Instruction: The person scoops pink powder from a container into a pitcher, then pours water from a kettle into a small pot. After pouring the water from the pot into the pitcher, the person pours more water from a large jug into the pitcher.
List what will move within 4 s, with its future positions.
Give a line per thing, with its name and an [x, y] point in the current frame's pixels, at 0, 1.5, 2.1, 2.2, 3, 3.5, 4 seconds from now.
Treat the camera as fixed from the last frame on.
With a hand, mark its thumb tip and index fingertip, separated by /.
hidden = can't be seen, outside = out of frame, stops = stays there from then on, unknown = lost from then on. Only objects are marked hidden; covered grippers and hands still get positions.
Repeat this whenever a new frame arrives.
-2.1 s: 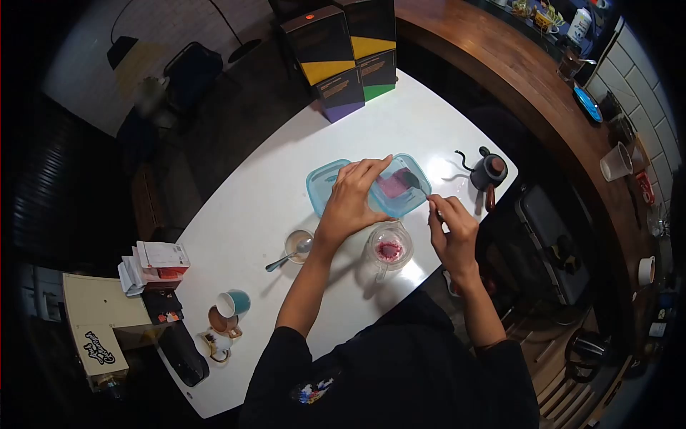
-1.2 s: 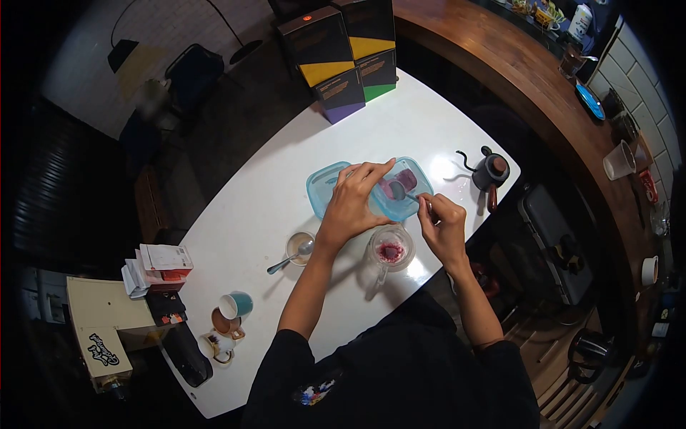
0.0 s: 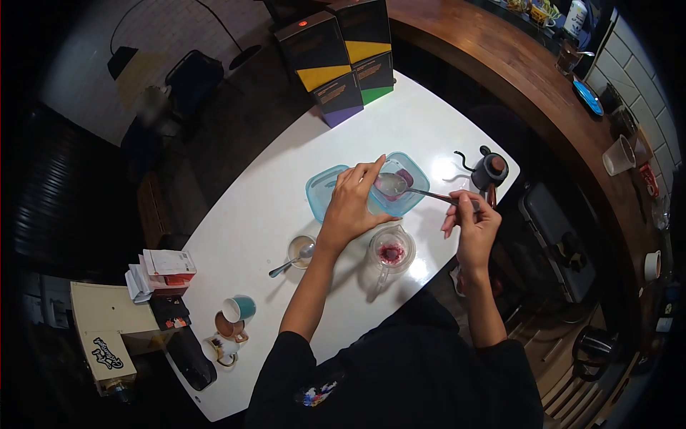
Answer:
blue plastic container with purple powder: [399, 186] [381, 170] stops
blue plastic container with pink powder: [324, 191] [324, 191] [345, 216] [347, 221] stops
long metal spoon: [420, 192] [434, 241] [431, 224] [415, 226] [360, 217] stops
left hand: [395, 217]/[385, 154] [371, 210]/[338, 150] [353, 243]/[326, 188] [355, 247]/[331, 193] [356, 254]/[338, 202] stops
right hand: [462, 192]/[449, 193] [466, 245]/[458, 243] [489, 224]/[475, 225] [464, 228]/[451, 229] [367, 223]/[366, 213] [367, 217]/[366, 214] [376, 211]/[371, 209]

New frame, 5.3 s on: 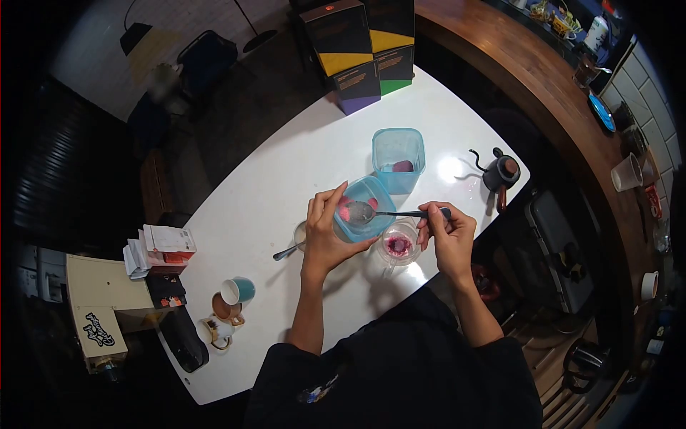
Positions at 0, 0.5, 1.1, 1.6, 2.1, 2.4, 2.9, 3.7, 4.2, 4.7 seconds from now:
blue plastic container with pink powder: [364, 209] [365, 210] [363, 208] [353, 193] [346, 186] stops
long metal spoon: hidden [394, 215] [401, 213] [452, 222] [446, 232] [449, 231] [458, 174] [421, 167] stops
left hand: [372, 235]/[347, 182] [371, 235]/[346, 181] [372, 235]/[346, 180] [365, 218]/[327, 164] [360, 206]/[314, 161] [358, 210]/[316, 163] [359, 208]/[317, 165] [321, 217]/[303, 195] [370, 276]/[371, 267] [392, 274]/[390, 270]

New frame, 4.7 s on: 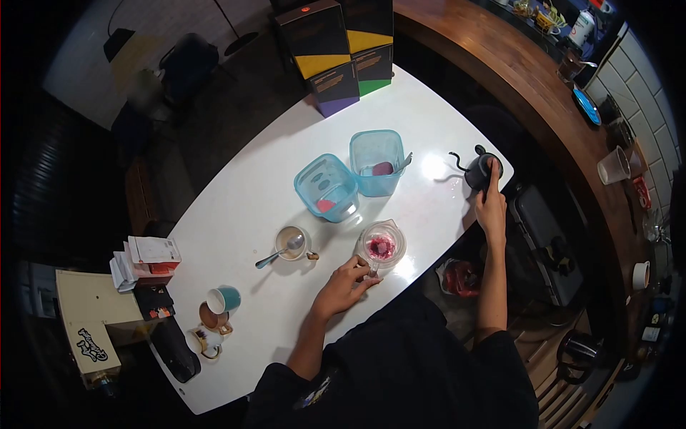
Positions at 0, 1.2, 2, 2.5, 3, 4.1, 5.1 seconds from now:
clear glass pitcher: [381, 246] [399, 228] stops
black gooseneck kettle: [483, 173] [465, 192] [478, 184] [485, 180] [488, 178] [493, 188] [480, 184]
left hand: [375, 277]/[373, 274] [382, 245]/[377, 253] stops
right hand: [483, 190]/[500, 157] [476, 219]/[476, 182] [488, 214]/[484, 178] [494, 208]/[492, 171] [498, 204]/[495, 168] [502, 210]/[500, 175] [490, 205]/[487, 168]

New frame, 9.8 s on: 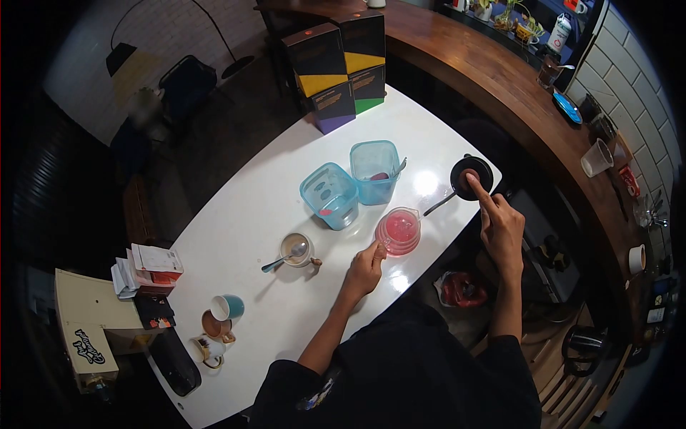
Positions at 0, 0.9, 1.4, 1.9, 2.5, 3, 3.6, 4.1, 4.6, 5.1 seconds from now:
black gooseneck kettle: [472, 178] [472, 171] [483, 173] [478, 174] [471, 174] [462, 175] [458, 177] [461, 176] stops
right hand: [489, 207]/[472, 172] [487, 203]/[473, 166] [498, 205]/[483, 169] [496, 206]/[477, 170] [488, 204]/[469, 171] [479, 204]/[461, 173] [476, 204]/[455, 175] [478, 204]/[459, 173] stops

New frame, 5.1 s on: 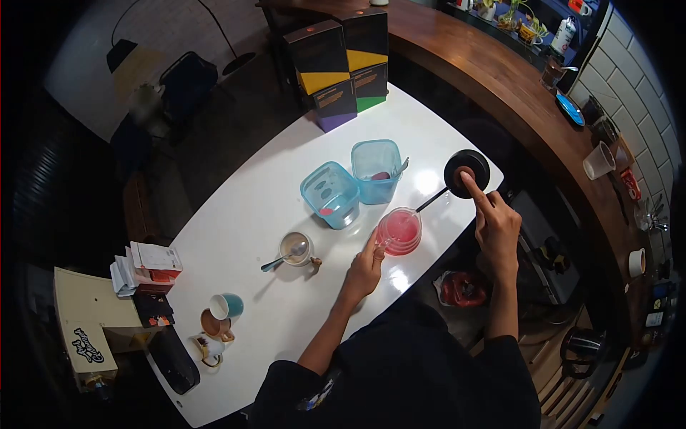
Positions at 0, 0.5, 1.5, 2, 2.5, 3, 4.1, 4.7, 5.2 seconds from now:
left hand: [382, 245]/[375, 229] [382, 245]/[377, 229] [383, 245]/[377, 228] [383, 245]/[377, 229] [380, 248]/[376, 226] [383, 245]/[376, 229] [383, 245]/[377, 229] [384, 242]/[377, 228] [390, 240]/[387, 241]

